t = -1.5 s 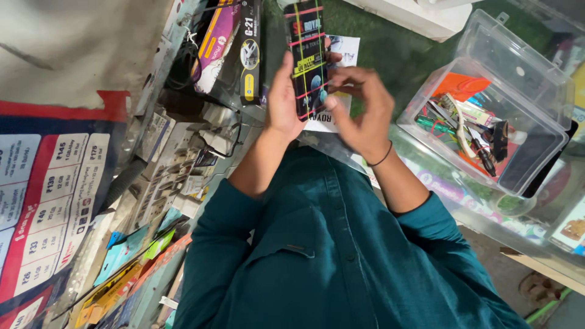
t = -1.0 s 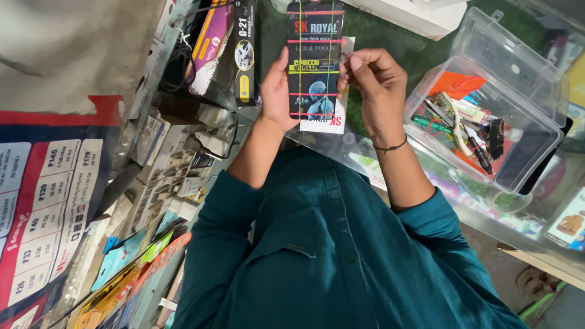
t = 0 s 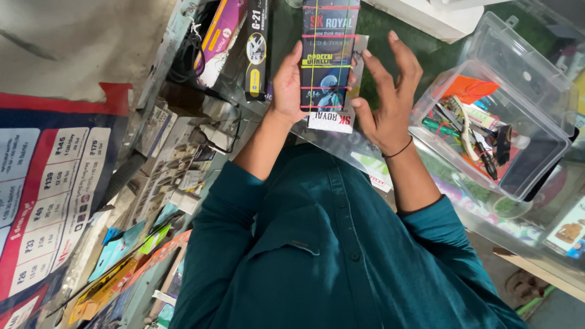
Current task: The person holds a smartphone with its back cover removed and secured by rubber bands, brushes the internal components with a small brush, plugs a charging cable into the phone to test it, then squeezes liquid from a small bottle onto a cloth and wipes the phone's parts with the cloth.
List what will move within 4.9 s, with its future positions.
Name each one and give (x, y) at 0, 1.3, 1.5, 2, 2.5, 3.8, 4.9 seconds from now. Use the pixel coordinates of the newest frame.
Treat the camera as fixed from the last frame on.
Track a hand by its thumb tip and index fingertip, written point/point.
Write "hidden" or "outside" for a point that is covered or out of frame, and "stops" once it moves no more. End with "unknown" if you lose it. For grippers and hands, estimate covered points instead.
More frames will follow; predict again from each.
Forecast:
left hand: (298, 43)/(342, 42) (303, 49)/(342, 49) (304, 53)/(347, 53) (298, 49)/(335, 48) (299, 48)/(340, 45) (294, 44)/(342, 41) (296, 43)/(342, 42)
right hand: (352, 97)/(365, 55) (341, 100)/(347, 56) (350, 96)/(373, 42) (332, 133)/(329, 92) (344, 111)/(363, 59) (322, 134)/(334, 119) (329, 123)/(338, 113)

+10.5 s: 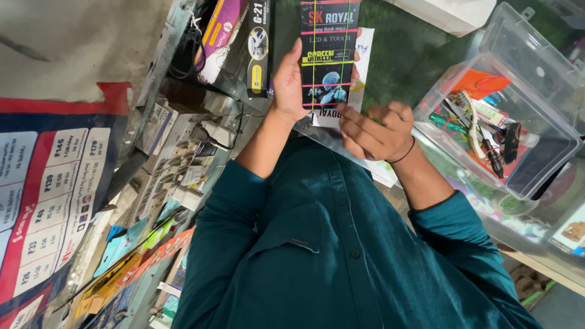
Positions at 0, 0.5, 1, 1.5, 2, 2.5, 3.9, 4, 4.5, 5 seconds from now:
smartphone wrapped in rubber bands: (329, 50) (330, 50) (330, 50) (331, 50) (324, 41) (323, 41) (328, 46) (329, 47) (330, 58) (336, 101)
left hand: (297, 40)/(349, 36) (298, 39)/(348, 35) (299, 38)/(352, 34) (298, 37)/(349, 34) (295, 32)/(347, 19) (292, 31)/(342, 19) (296, 35)/(346, 24) (296, 35)/(346, 26) (299, 46)/(346, 40) (309, 86)/(349, 85)
right hand: (343, 124)/(343, 117) (343, 121)/(342, 111) (344, 120)/(344, 111) (345, 116)/(344, 109) (360, 89)/(372, 86) (344, 99)/(340, 82) (368, 86)/(377, 97) (368, 83)/(378, 89) (374, 79)/(381, 77) (377, 79)/(375, 56)

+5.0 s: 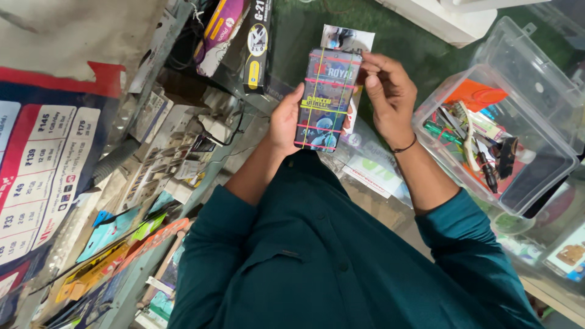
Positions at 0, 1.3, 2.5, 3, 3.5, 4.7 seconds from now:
smartphone wrapped in rubber bands: (327, 100) (310, 91) (341, 79) (337, 81) (338, 80) (362, 70)
white charging cable with orange-wrapped plug: hidden hidden hidden (261, 176) (279, 205) (294, 219)
left hand: (300, 82)/(341, 84) (279, 88)/(312, 80) (272, 116)/(271, 115) (292, 212)/(291, 211) (299, 254)/(299, 254) (282, 224)/(288, 220)
right hand: (369, 79)/(368, 56) (346, 110)/(324, 94) (389, 84)/(349, 69) (390, 91)/(349, 73) (389, 94)/(350, 75) (419, 79)/(363, 60)

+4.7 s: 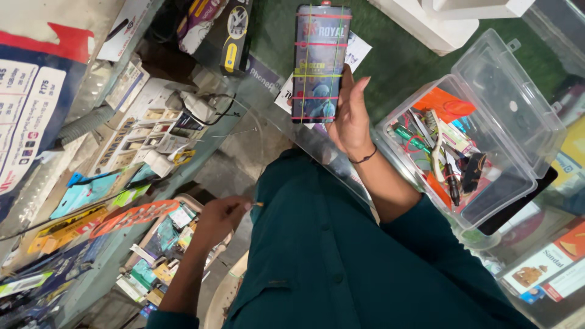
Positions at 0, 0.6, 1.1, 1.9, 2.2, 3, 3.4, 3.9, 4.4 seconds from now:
smartphone wrapped in rubber bands: (320, 64) (317, 69) (320, 71) (321, 79) (316, 81) (312, 87) stops
white charging cable with orange-wrapped plug: (257, 204) (285, 183) (293, 210) (303, 156) stops
left hand: (243, 207)/(250, 205) (257, 208)/(269, 197) (280, 215)/(281, 209) (309, 158)/(305, 142) (300, 155)/(297, 153) (300, 155)/(295, 157) (300, 154)/(295, 157) (302, 151)/(296, 156) (297, 160)/(286, 150)
right hand: (369, 80)/(326, 55) (363, 87)/(325, 59) (365, 77)/(312, 60) (353, 82)/(304, 72) (348, 86)/(301, 76) (343, 93)/(296, 80) stops

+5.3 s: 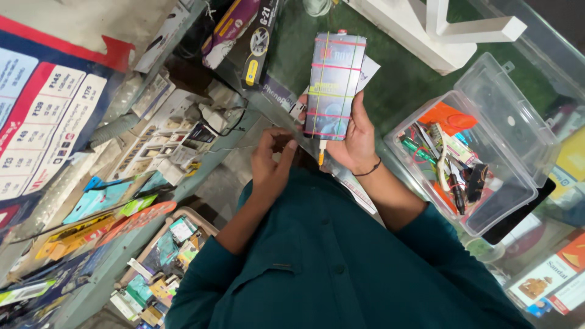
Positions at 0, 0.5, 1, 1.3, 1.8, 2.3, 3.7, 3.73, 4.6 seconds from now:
smartphone wrapped in rubber bands: (335, 88) (333, 84) (336, 86) (337, 85) (338, 82) (338, 83) (270, 70) (271, 70) (282, 77)
white charging cable with orange-wrapped plug: (321, 156) (320, 149) (322, 146) (323, 145) (323, 146) (321, 139) (300, 147) (300, 147) (308, 151)
left hand: (292, 142)/(287, 133) (285, 126)/(287, 129) (284, 121)/(288, 129) (287, 118)/(290, 132) (289, 127)/(292, 132) (326, 140)/(292, 95) (270, 113)/(295, 66) (270, 113)/(295, 66) (282, 115)/(308, 71)
right hand: (363, 92)/(317, 84) (363, 89)/(315, 83) (365, 91)/(318, 83) (365, 90)/(319, 83) (367, 89)/(320, 81) (365, 92)/(319, 83) (317, 130)/(330, 110) (315, 130)/(328, 112) (312, 128)/(309, 122)

